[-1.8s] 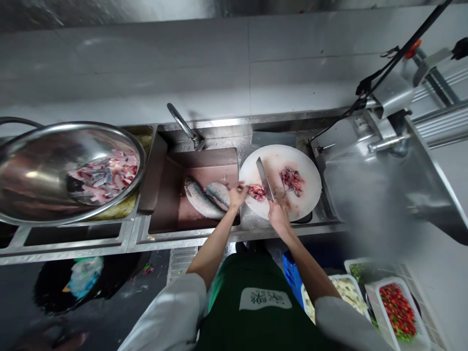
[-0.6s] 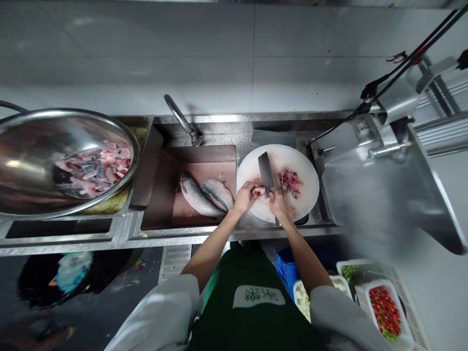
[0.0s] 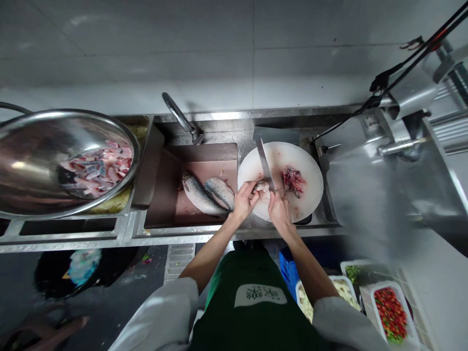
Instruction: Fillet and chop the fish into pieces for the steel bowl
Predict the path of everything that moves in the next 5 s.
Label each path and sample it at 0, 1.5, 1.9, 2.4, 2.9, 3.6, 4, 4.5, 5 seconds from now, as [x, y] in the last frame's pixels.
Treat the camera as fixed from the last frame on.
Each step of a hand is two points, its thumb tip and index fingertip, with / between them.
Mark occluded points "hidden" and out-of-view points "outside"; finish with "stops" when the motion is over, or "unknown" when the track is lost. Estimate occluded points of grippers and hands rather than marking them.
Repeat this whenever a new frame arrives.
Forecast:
steel cleaver: [265, 166] [283, 177] [267, 174] [267, 173] [274, 167] [273, 157] [272, 166] [303, 156] [307, 183]
left hand: [256, 193]/[258, 185] [257, 180]/[254, 176] [198, 240]/[198, 241] [160, 308]/[163, 306] [174, 291]/[177, 290] [193, 278]/[193, 278] [195, 266]/[195, 268] [249, 206]/[248, 198] [284, 197]/[282, 176]
right hand: [270, 195]/[274, 194] [286, 200]/[288, 196] [275, 195]/[274, 192] [273, 195]/[275, 192] [280, 186]/[283, 184] [282, 176]/[283, 175] [283, 177]/[284, 176] [307, 179]/[306, 180] [308, 202]/[307, 206]

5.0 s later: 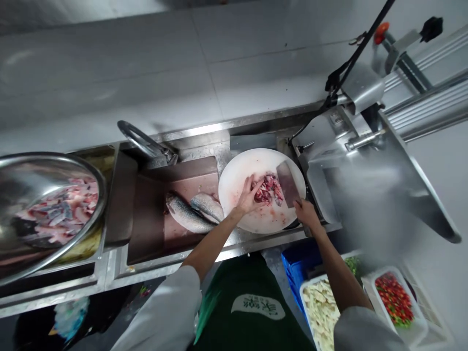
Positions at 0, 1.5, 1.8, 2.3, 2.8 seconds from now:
steel cleaver: [288, 184] [63, 224] [116, 208] [294, 224] [333, 260]
pile of chopped fish pieces: [269, 189] [4, 232] [1, 233] outside hidden
small fish scrap: hidden hidden [273, 202] [273, 202] [292, 199]
left hand: [268, 202]/[263, 181] [28, 218]/[34, 215] unknown
right hand: [292, 203]/[292, 207] [91, 241]/[98, 244] [118, 231]/[128, 235] [287, 249]/[288, 252] [324, 285]/[322, 292]

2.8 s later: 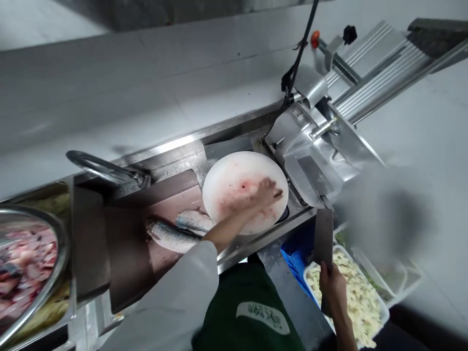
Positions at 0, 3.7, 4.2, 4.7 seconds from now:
steel cleaver: [324, 239] [267, 194] [248, 191] [226, 200]
large whole fish: [174, 238] [163, 235] [119, 252] outside
left hand: [279, 194]/[275, 187] [150, 231]/[140, 231] [105, 254]/[57, 266] [12, 283]/outside
right hand: [322, 264]/[321, 271] [276, 211]/[277, 214] [249, 217]/[252, 210] [239, 226]/[235, 220]

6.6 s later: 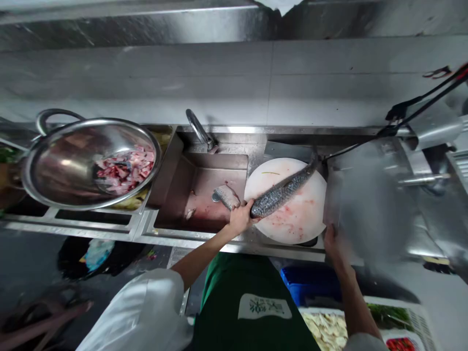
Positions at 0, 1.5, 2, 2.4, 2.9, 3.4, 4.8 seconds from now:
steel cleaver: [333, 205] [249, 193] [255, 195] [248, 189] [255, 195] [245, 181] [255, 197]
large whole fish: [280, 193] [276, 191] [275, 194] [273, 189] [276, 190] [272, 184] [276, 187]
left hand: [257, 219]/[252, 202] [257, 221]/[251, 209] [257, 224]/[251, 209] [259, 219]/[252, 204] [257, 213]/[250, 200] [252, 213]/[246, 200] [266, 217]/[268, 209]
right hand: [329, 225]/[329, 227] [264, 216]/[265, 216] [264, 215]/[267, 219] [265, 215]/[265, 216] [264, 212]/[264, 211] [254, 195]/[259, 197] [269, 212]/[273, 214]

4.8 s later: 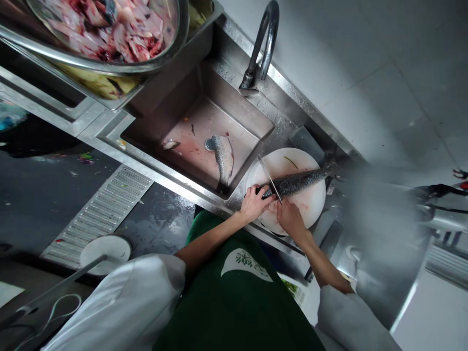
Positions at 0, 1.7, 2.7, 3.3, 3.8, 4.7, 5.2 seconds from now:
steel cleaver: [271, 180] [279, 198] [277, 198] [278, 187] [277, 205] [273, 195] [277, 179]
large whole fish: [294, 182] [295, 191] [298, 192] [301, 184] [304, 180] stops
left hand: [268, 203]/[274, 197] [321, 173]/[330, 154] [273, 206]/[274, 200] [272, 207]/[275, 200] [268, 192]/[268, 194] [267, 182]/[272, 182] [267, 204]/[270, 191]
right hand: [280, 204]/[279, 205] [280, 215]/[277, 204] [280, 217]/[278, 213] [284, 220]/[282, 212] [282, 222]/[279, 216] [283, 208]/[278, 207] [284, 204]/[283, 203]

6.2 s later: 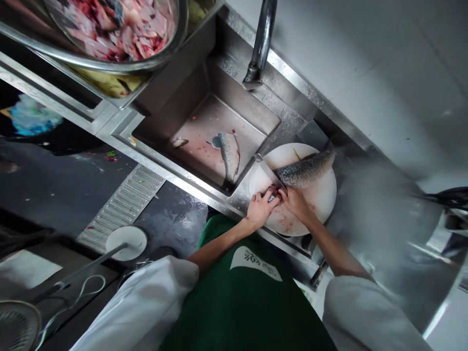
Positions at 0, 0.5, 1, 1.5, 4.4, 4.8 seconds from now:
steel cleaver: [270, 174] [272, 172] [278, 166] [316, 180] [279, 193] [275, 190]
dark fish head: [271, 195] [273, 196] [272, 194] [258, 196] [256, 196] [259, 201]
left hand: [269, 206]/[280, 197] [269, 206]/[280, 198] [265, 211]/[274, 199] [279, 200]/[284, 198] [262, 209]/[254, 184] [266, 210]/[262, 195]
right hand: [282, 191]/[282, 192] [284, 193]/[285, 194] [296, 189]/[297, 189] [316, 207]/[316, 207] [289, 220]/[290, 213] [279, 214]/[279, 211]

